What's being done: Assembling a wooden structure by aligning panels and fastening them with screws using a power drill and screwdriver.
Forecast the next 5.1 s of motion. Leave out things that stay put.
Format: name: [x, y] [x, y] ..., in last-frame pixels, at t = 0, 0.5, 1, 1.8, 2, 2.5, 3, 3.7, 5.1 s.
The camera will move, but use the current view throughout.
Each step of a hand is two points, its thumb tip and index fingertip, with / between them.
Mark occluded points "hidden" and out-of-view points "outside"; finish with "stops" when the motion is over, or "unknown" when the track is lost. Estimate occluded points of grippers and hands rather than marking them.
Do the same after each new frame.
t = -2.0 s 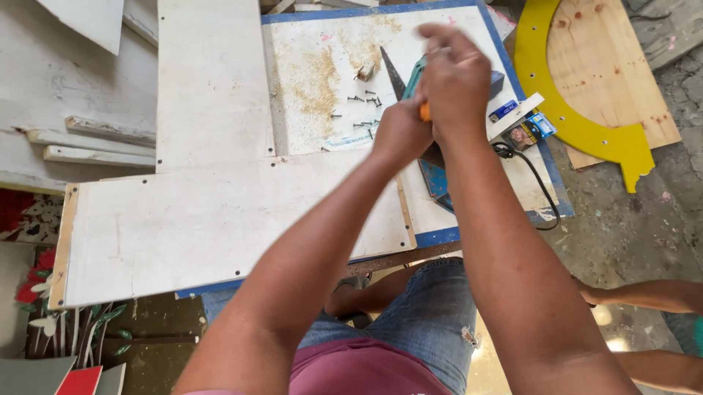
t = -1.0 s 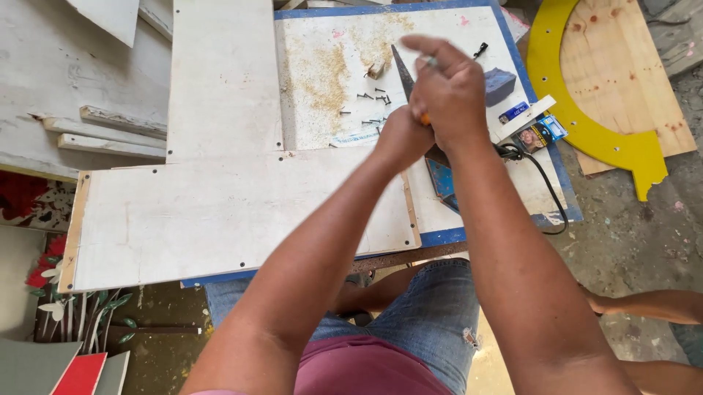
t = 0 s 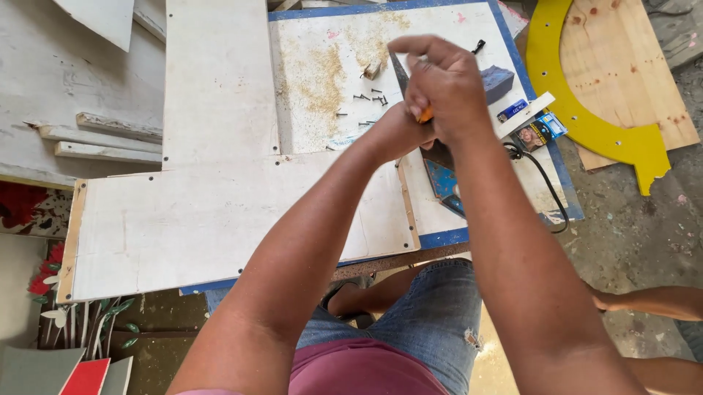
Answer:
left hand: [433, 131]/[430, 136] [439, 134]/[429, 145] [442, 138]/[437, 140] [428, 116]/[426, 130] [447, 138]/[434, 143] [452, 127]/[450, 124] [439, 122]/[432, 128] [449, 128]/[448, 115] [437, 122]/[422, 134]
right hand: [408, 62]/[391, 49] [392, 73]/[370, 56] [383, 82]/[364, 71] [435, 42]/[415, 33] [395, 98]/[374, 85] [394, 89]/[374, 72] [392, 76]/[379, 54] [401, 93]/[376, 74] [445, 43]/[428, 31]

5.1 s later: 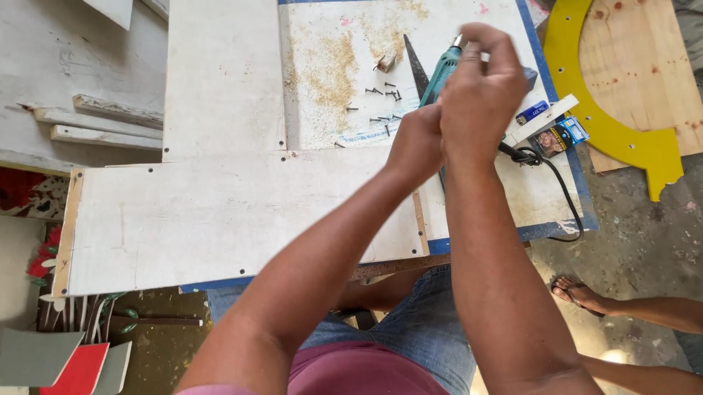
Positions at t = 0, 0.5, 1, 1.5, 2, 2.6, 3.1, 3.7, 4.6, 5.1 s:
orange-handled screwdriver: hidden hidden hidden [439, 123] [438, 122] [436, 120] [443, 126] [449, 126] [456, 129] [447, 129]
left hand: [455, 126]/[438, 138] [449, 133]/[436, 145] [440, 135]/[423, 142] [453, 129]/[444, 138] [438, 129]/[429, 143] [451, 131]/[437, 135] [454, 127]/[443, 139] [464, 126]/[445, 142] [464, 126]/[462, 134] [455, 143]/[444, 143]
right hand: [473, 44]/[456, 31] [413, 68]/[397, 44] [451, 54]/[435, 46] [419, 65]/[407, 40] [440, 55]/[424, 42] [417, 57]/[402, 46] [458, 57]/[448, 40] [445, 67]/[431, 48] [430, 107]/[406, 71] [450, 62]/[435, 49]

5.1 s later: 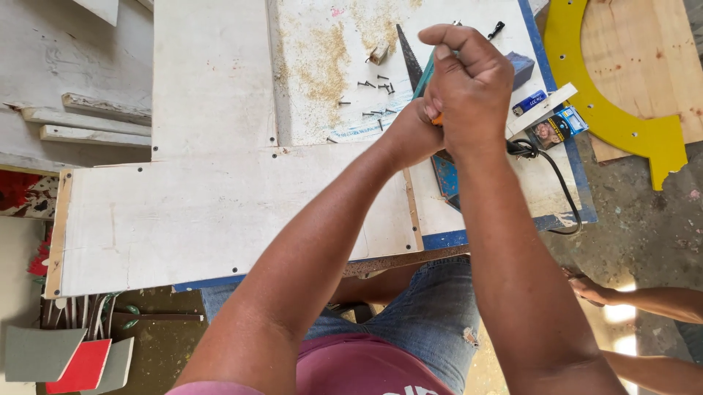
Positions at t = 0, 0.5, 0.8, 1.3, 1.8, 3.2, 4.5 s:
orange-handled screwdriver: [437, 120] [433, 119] [435, 120] [438, 122] [442, 125] [440, 123] [418, 120]
left hand: [448, 134]/[436, 135] [452, 129]/[439, 136] [445, 123]/[438, 140] [447, 131]/[432, 141] [451, 124]/[448, 131] [454, 114]/[437, 77] [430, 123]/[426, 145]
right hand: [437, 50]/[421, 36] [411, 68]/[393, 54] [418, 74]/[396, 53] [445, 42]/[428, 41] [411, 117]/[380, 75] [423, 62]/[410, 47] [394, 53]/[377, 50]

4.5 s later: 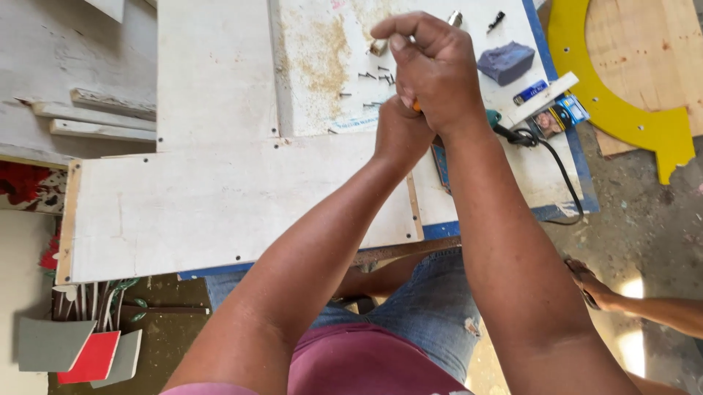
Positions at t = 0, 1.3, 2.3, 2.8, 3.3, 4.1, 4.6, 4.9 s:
orange-handled screwdriver: [416, 106] [430, 98] [432, 99] [429, 77] [423, 79] [425, 78] [440, 81] [449, 83]
left hand: [429, 111]/[425, 132] [400, 156]/[388, 134] [426, 126]/[425, 95] [431, 97]/[419, 103] [450, 80]/[439, 89] [438, 91]/[427, 99] [441, 84]/[437, 97] [451, 90]/[445, 105]
right hand: [391, 39]/[374, 36] [471, 20]/[439, 27] [447, 41]/[408, 36] [423, 11]/[408, 30] [389, 45]/[371, 36] outside [417, 23]/[405, 25] [433, 19]/[422, 20]

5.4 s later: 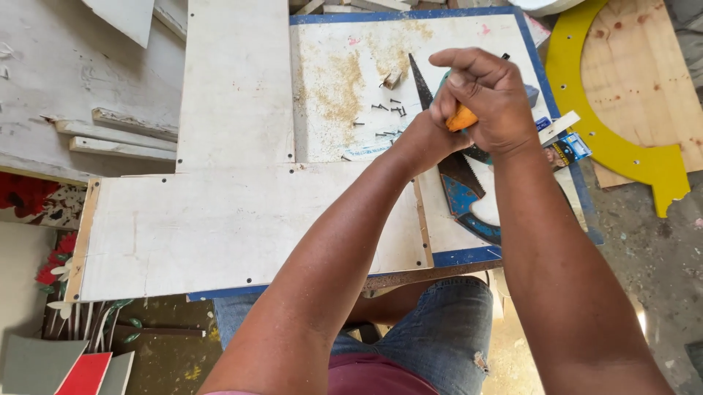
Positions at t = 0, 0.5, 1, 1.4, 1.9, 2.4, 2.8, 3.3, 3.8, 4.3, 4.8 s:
orange-handled screwdriver: [460, 118] [449, 118] [459, 122] [445, 122] [456, 93] [436, 121] [438, 114] [440, 106] [442, 98] [445, 114] [448, 129]
left hand: [473, 136]/[469, 125] [457, 125]/[443, 139] [468, 131]/[455, 138] [444, 127]/[440, 140] [445, 129]/[440, 143] [445, 123]/[431, 123] [443, 130]/[440, 143] [441, 126]/[440, 130] [448, 128]/[445, 126] [462, 125]/[458, 117] [451, 134]/[446, 140]
right hand: [446, 77]/[431, 62] [442, 56]/[428, 52] [440, 90]/[435, 62] [435, 67]/[422, 56] [444, 58]/[428, 52] [411, 86]/[395, 63] [432, 68]/[421, 60] [439, 65]/[424, 56] [418, 75]/[398, 66] [461, 60]/[441, 53] [444, 80]/[427, 66]

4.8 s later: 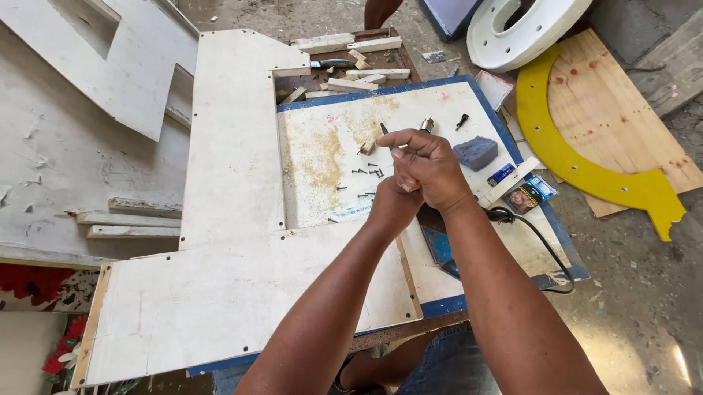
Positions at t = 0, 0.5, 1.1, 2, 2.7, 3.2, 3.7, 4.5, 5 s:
orange-handled screwdriver: [413, 188] [409, 185] [404, 187] [405, 186] [404, 185] [421, 187] [418, 191] [453, 257] [434, 295]
left hand: [421, 189]/[419, 195] [419, 190]/[418, 200] [414, 186]/[412, 194] [417, 187]/[418, 187] [415, 185]/[414, 195] [423, 189]/[424, 194] [396, 233]/[383, 221] [410, 327]/[405, 281] [404, 330]/[407, 316]
right hand: [395, 152]/[380, 142] [402, 140]/[391, 135] [390, 146]/[375, 139] [383, 150]/[367, 139] [392, 137]/[377, 133] [403, 156]/[391, 144] [417, 149]/[411, 142] [493, 258]/[483, 251] [437, 315]/[452, 297]

